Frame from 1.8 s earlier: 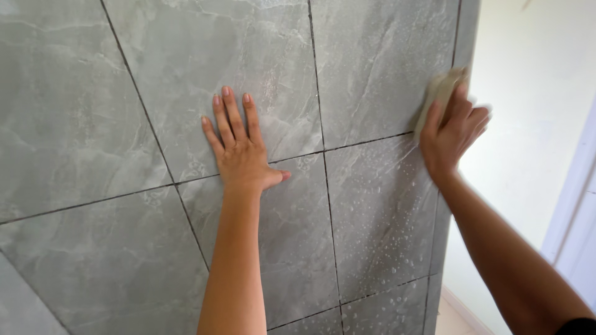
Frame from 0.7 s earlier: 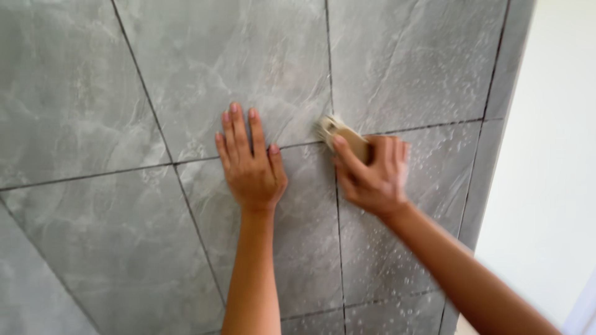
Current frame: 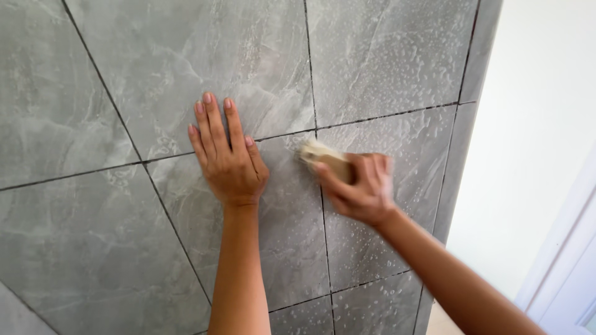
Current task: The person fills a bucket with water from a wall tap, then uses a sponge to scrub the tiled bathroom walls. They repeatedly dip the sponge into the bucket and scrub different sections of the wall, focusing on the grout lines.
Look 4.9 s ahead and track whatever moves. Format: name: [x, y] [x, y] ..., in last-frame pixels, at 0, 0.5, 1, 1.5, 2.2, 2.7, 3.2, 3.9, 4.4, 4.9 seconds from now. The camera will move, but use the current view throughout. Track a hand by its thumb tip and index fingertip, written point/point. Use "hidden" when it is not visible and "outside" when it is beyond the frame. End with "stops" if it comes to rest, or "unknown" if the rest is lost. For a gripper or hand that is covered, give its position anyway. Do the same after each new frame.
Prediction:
beige scrub brush: [331, 163] [328, 104] [431, 87] [430, 124] [465, 120] [450, 152] [461, 150] [455, 163] [422, 154] [418, 59]
left hand: [243, 134]/[224, 98] [258, 133]/[226, 99] [252, 135]/[225, 98] [255, 131]/[228, 94] [252, 127]/[225, 89] [254, 125]/[227, 87] [255, 125]/[227, 88] [254, 124]/[226, 85] [255, 124]/[229, 85] [257, 124]/[232, 87]
right hand: [328, 180]/[322, 166] [320, 114]/[321, 98] [424, 93]/[444, 75] [421, 129]/[437, 110] [463, 113]/[485, 93] [441, 152]/[465, 134] [452, 149]/[478, 132] [445, 164]/[472, 147] [416, 157]/[435, 137] [421, 61]/[438, 34]

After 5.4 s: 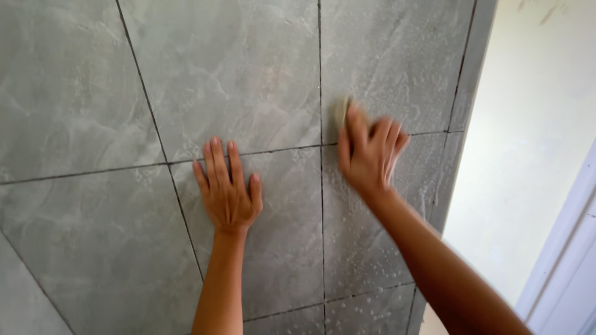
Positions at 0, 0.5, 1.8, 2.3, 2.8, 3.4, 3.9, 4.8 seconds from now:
beige scrub brush: [347, 126] [329, 187] [307, 192] [329, 105] [371, 109] [422, 153] [301, 169] [339, 155]
left hand: [255, 171]/[231, 141] [245, 181]/[224, 151] [241, 182]/[220, 151] [239, 183]/[219, 152] [239, 191]/[219, 162] [239, 188]/[218, 159] [240, 187]/[220, 159] [244, 186]/[225, 159]
right hand: [344, 135]/[351, 110] [316, 197]/[321, 176] [297, 195]/[291, 184] [321, 113]/[330, 97] [366, 118]/[382, 108] [410, 153]/[421, 137] [302, 174]/[301, 162] [334, 161]/[339, 150]

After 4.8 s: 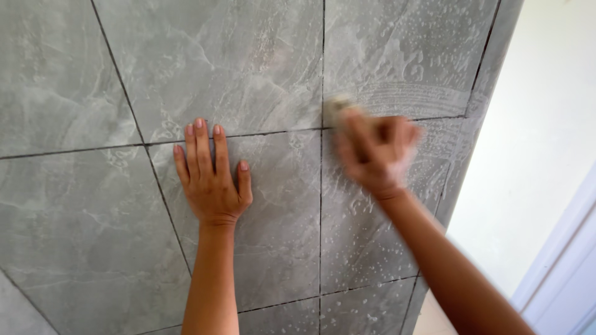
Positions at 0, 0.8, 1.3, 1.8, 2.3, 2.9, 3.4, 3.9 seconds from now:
beige scrub brush: [352, 126] [323, 103] [461, 79] [342, 65] [383, 0] [472, 27] outside outside
left hand: [238, 158]/[215, 125] [230, 153]/[203, 117] unknown
right hand: [345, 133]/[353, 118] [317, 110]/[322, 93] [452, 80]/[488, 56] [333, 73]/[344, 48] [375, 11]/outside [473, 18]/outside [222, 7]/outside outside

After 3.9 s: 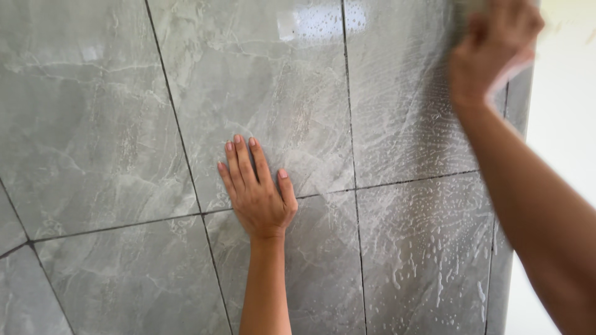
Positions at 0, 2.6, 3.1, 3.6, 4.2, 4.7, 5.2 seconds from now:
beige scrub brush: [468, 19] hidden hidden outside [583, 34] [568, 35] [562, 58]
left hand: [279, 171]/[252, 140] [295, 162]/[272, 130] [294, 162]/[269, 130] [299, 164]/[276, 134] [296, 170]/[273, 141] stops

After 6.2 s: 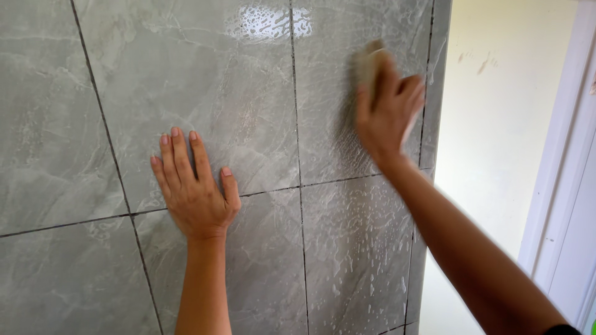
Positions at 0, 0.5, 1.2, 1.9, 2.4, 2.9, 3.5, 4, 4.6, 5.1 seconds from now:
beige scrub brush: [374, 79] [351, 176] [325, 217] [345, 198] [333, 190] [369, 138] [365, 149] [317, 216] [297, 226] [323, 163]
left hand: [222, 167]/[192, 133] [206, 223]/[174, 195] [203, 240]/[171, 212] [188, 242]/[166, 210] [189, 242]/[166, 212] [193, 240]/[168, 210] [187, 246]/[162, 216] [184, 248]/[159, 218] [178, 253]/[152, 223] [198, 242]/[175, 213]
right hand: [363, 90]/[384, 65] [344, 185]/[354, 161] [320, 224]/[318, 207] [340, 199]/[346, 180] [330, 197]/[334, 177] [364, 148]/[388, 129] [358, 160]/[380, 134] [306, 219]/[318, 188] [286, 233]/[296, 204] [315, 168]/[329, 150]

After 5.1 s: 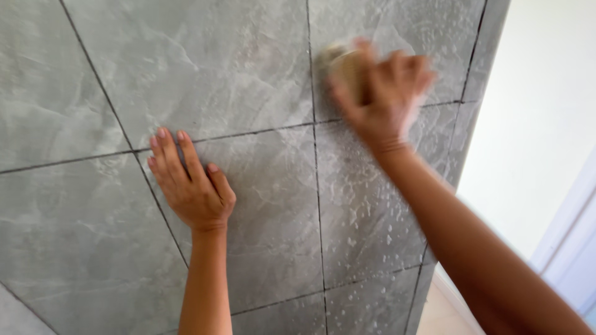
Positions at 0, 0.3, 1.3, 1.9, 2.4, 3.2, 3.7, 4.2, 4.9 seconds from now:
beige scrub brush: [351, 76] [325, 169] [329, 80] [316, 151] [260, 150] [281, 157] [366, 93] [360, 181] [325, 187]
right hand: [340, 84]/[359, 59] [307, 176]/[315, 148] [309, 91]/[326, 57] [303, 158]/[306, 127] [252, 162]/[253, 124] [275, 167]/[277, 133] [355, 100]/[374, 72] [347, 188]/[355, 161] [313, 200]/[317, 170]

